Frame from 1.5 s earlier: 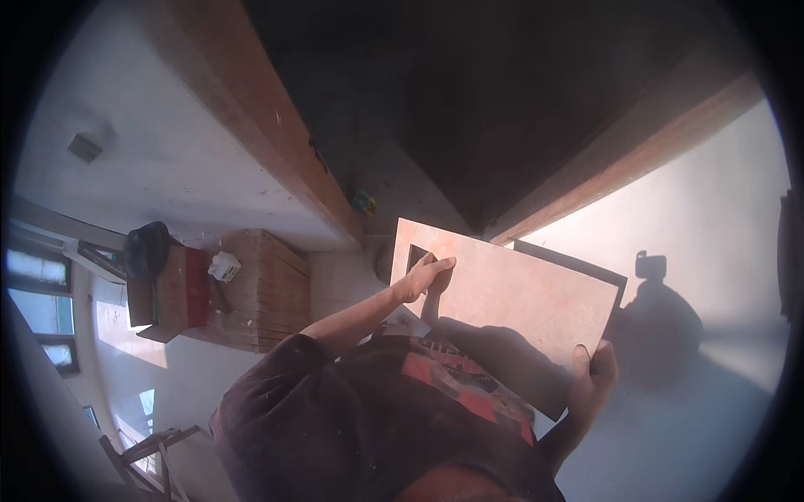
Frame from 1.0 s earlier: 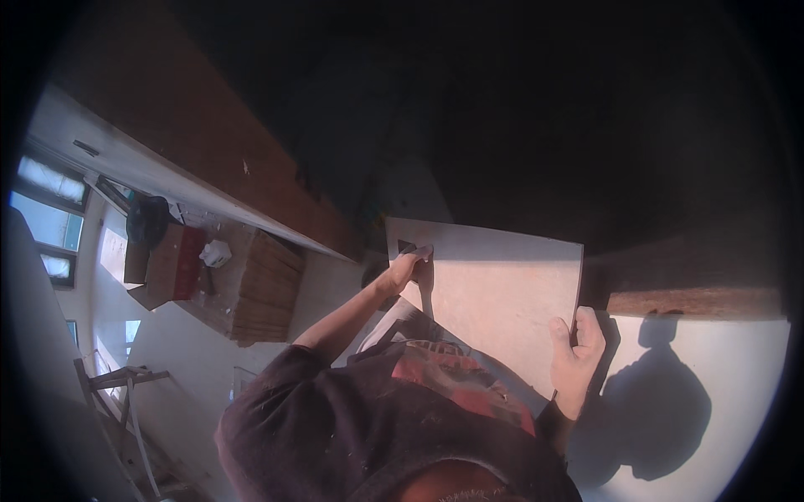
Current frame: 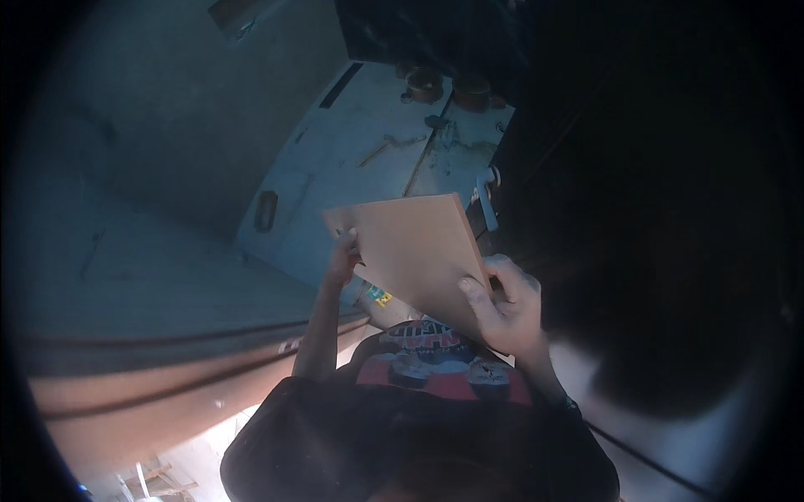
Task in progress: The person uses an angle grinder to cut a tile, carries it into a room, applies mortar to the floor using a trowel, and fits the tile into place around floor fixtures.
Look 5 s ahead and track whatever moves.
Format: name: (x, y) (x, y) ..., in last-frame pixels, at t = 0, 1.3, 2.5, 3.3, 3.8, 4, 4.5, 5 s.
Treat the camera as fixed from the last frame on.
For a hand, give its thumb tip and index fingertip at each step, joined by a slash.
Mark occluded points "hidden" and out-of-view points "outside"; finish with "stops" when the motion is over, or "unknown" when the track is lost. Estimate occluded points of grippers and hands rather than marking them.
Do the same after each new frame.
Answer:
light tile with square cutout: (415, 251) (367, 81) (453, 61) (519, 117) (527, 149) (530, 153) stops
left hand: (352, 231)/(365, 229) (341, 83)/(341, 88) (448, 55)/(455, 55) (516, 106)/(524, 104) (530, 137)/(530, 135) stops
right hand: (468, 284)/(472, 270) (402, 69)/(409, 73) (488, 84)/(482, 84) (535, 152)/(530, 149) (534, 181)/(531, 180) (533, 188)/(530, 186) (531, 185)/(530, 185) (533, 181)/(530, 179)

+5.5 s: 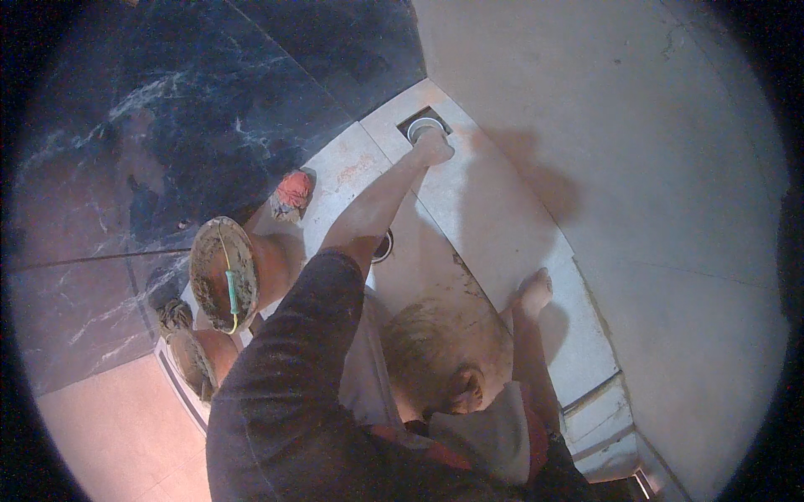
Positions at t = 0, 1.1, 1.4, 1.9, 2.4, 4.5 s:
left hand: (445, 150)/(443, 148) (446, 150)/(438, 146) (443, 150)/(437, 146) (446, 151)/(438, 144) (445, 150)/(441, 141) (451, 130)/(437, 137)
right hand: (545, 268)/(537, 273) (533, 279)/(535, 284) (531, 278)/(535, 282) (528, 279)/(535, 273) (528, 280)/(529, 280) (529, 290)/(529, 289)

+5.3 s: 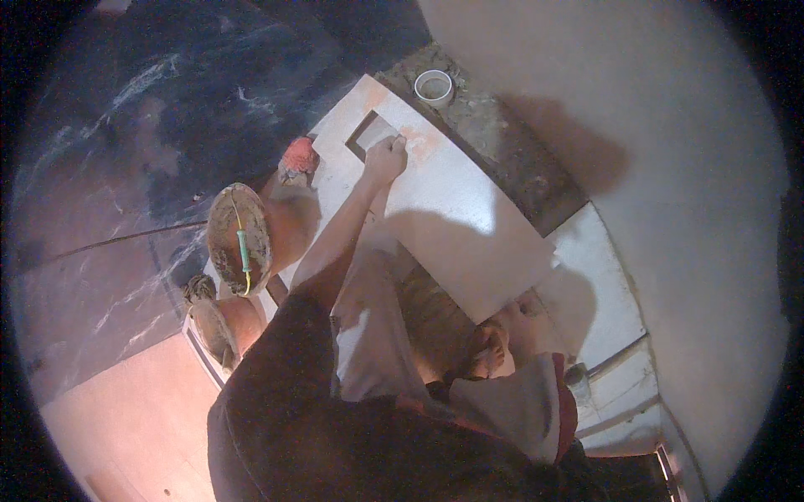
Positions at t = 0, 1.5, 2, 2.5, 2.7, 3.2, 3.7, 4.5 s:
light tile with square cutout: (433, 201) (408, 205) (369, 236) stops
mortar bucket with green handle grip: (247, 238) (247, 238) (247, 238) (247, 238) (247, 238) (247, 238) (247, 238) (285, 231)
wooden-handled trowel: hidden hidden hidden (225, 346) (225, 346) (236, 343) (193, 349) (216, 321)
left hand: (403, 137)/(400, 147) (390, 175)/(387, 171) (263, 227)/(272, 200) (226, 258)/(229, 242) (229, 253)/(231, 237) (211, 281)/(211, 275) (185, 298)/(186, 292) (316, 263)/(311, 248)
right hand: (503, 313)/(510, 303) (479, 317)/(481, 311) (424, 272)/(424, 262) (346, 318)/(378, 298) (287, 351)/(297, 335) (260, 354)/(268, 337) (221, 345)/(240, 345) (286, 341)/(297, 309)

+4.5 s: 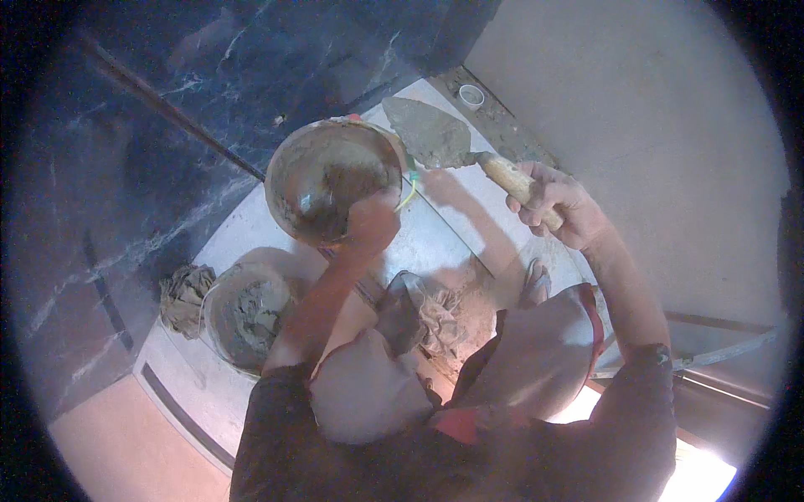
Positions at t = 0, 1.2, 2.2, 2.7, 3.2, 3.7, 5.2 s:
mortar bucket with green handle grip: (334, 182) (354, 181) (375, 188) (375, 194) (378, 194) (376, 188) (367, 191)
wooden-handled trowel: (475, 158) (379, 179) (390, 218) (437, 192) (385, 237) (415, 229) (539, 146)
left hand: (397, 205)/(388, 190) (283, 156)/(280, 166) (313, 158)/(305, 168) (308, 162)/(301, 168) (311, 168)/(307, 167) (307, 168)/(304, 174) (297, 166)/(296, 187)
right hand: (537, 195)/(512, 178) (404, 194)/(405, 183) (394, 247)/(393, 237) (447, 203)/(445, 183) (404, 266)/(401, 250) (429, 257)/(420, 243) (528, 150)/(528, 161)

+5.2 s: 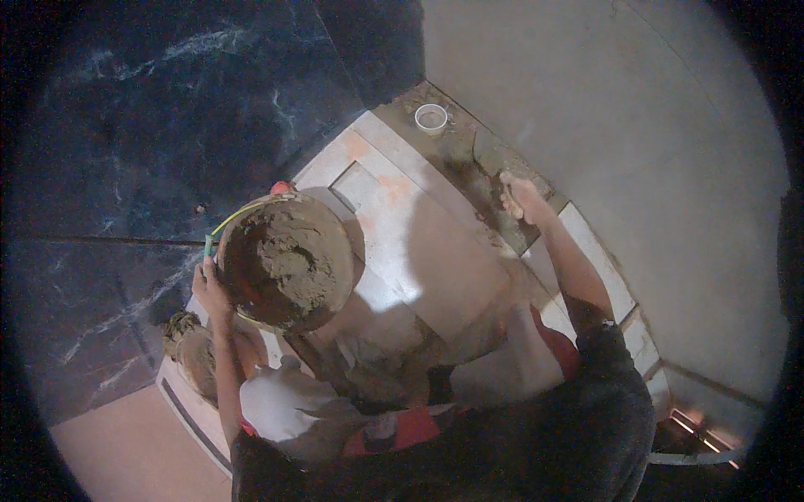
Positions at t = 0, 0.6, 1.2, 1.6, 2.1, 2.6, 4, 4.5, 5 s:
mortar bucket with green handle grip: (286, 261) (285, 263) (288, 262) (290, 264) (288, 266) (289, 270) (291, 263) (303, 262) (311, 265)
wooden-handled trowel: (500, 176) (479, 163) (474, 165) (474, 161) (293, 225) (299, 249) (324, 227) (331, 241) (344, 269)
left hand: (206, 256)/(216, 270) (205, 257)/(214, 268) (206, 257)/(215, 270) (212, 255)/(216, 261) (222, 247)/(225, 255) (227, 257)/(231, 264) (227, 252)/(232, 256) (237, 265)/(238, 263) (250, 260)/(249, 255)
right hand: (499, 179)/(502, 192) (480, 176)/(488, 179) (478, 185)/(482, 180) (498, 185)/(504, 175) (318, 227)/(317, 220) (327, 254)/(321, 248) (334, 220)/(337, 212) (343, 242)/(348, 236) (376, 273)/(378, 269)

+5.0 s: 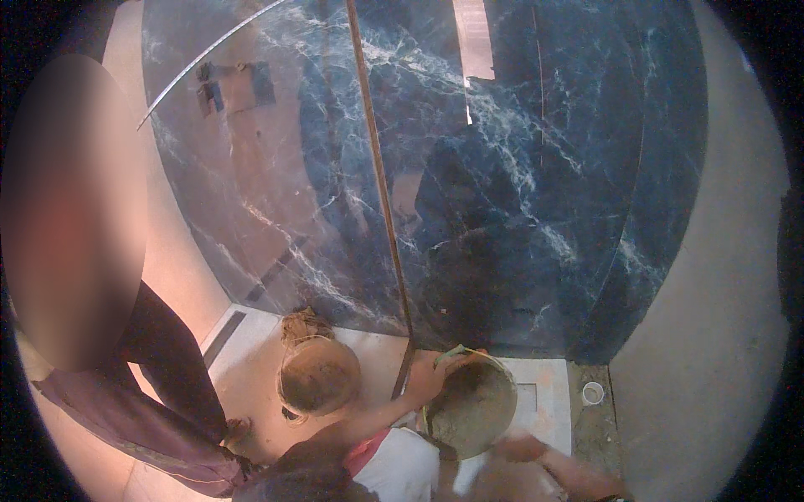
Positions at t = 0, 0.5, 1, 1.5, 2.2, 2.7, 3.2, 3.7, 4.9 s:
wooden-handled trowel: (484, 425) (469, 445) (488, 404) (491, 409) (480, 436) (489, 424) (499, 411) (467, 444) (495, 421)
right hand: (488, 447)/(487, 447) (473, 452)/(472, 451) (502, 422)/(503, 413) (506, 432)/(508, 424) (483, 450)/(485, 448) (502, 438)/(501, 428) (511, 426)/(515, 419) (466, 448)/(465, 449) (496, 431)/(502, 429)

